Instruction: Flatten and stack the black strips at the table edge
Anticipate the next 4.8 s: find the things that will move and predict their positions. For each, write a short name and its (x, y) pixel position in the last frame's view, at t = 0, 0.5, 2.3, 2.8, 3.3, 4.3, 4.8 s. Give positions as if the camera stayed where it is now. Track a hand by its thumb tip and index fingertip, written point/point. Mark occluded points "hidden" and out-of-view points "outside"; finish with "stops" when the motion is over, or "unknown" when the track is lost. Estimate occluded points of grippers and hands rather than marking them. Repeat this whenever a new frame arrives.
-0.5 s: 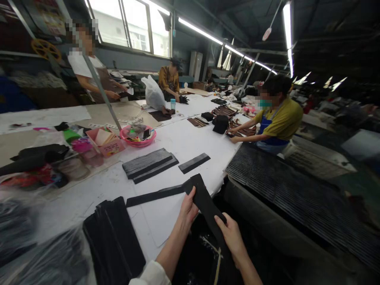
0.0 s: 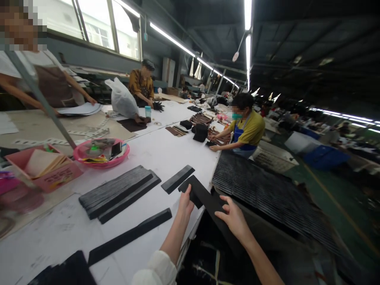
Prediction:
bundle of black fabric strips: (208, 204) (184, 190) (145, 177) (151, 163) (163, 153) (156, 180) (148, 180)
wide black fabric strip: hidden (207, 182) (152, 165) (154, 154) (162, 148) (159, 150) (159, 150)
left hand: (191, 184)/(191, 182) (183, 177)/(185, 180) (151, 174)/(151, 175) (157, 161)/(156, 166) (175, 159)/(175, 161) (160, 195)/(159, 193) (148, 190)/(148, 186)
right hand: (217, 212)/(219, 198) (210, 182)/(208, 173) (147, 141)/(147, 143) (150, 131)/(150, 132) (161, 136)/(161, 138) (151, 178)/(152, 175) (152, 176)/(153, 175)

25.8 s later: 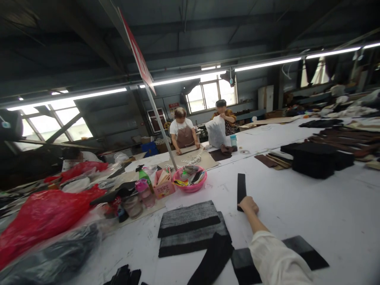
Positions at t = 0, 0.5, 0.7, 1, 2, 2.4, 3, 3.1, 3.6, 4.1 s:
wide black fabric strip: hidden (244, 186) (250, 180) (275, 268) outside outside outside outside outside outside

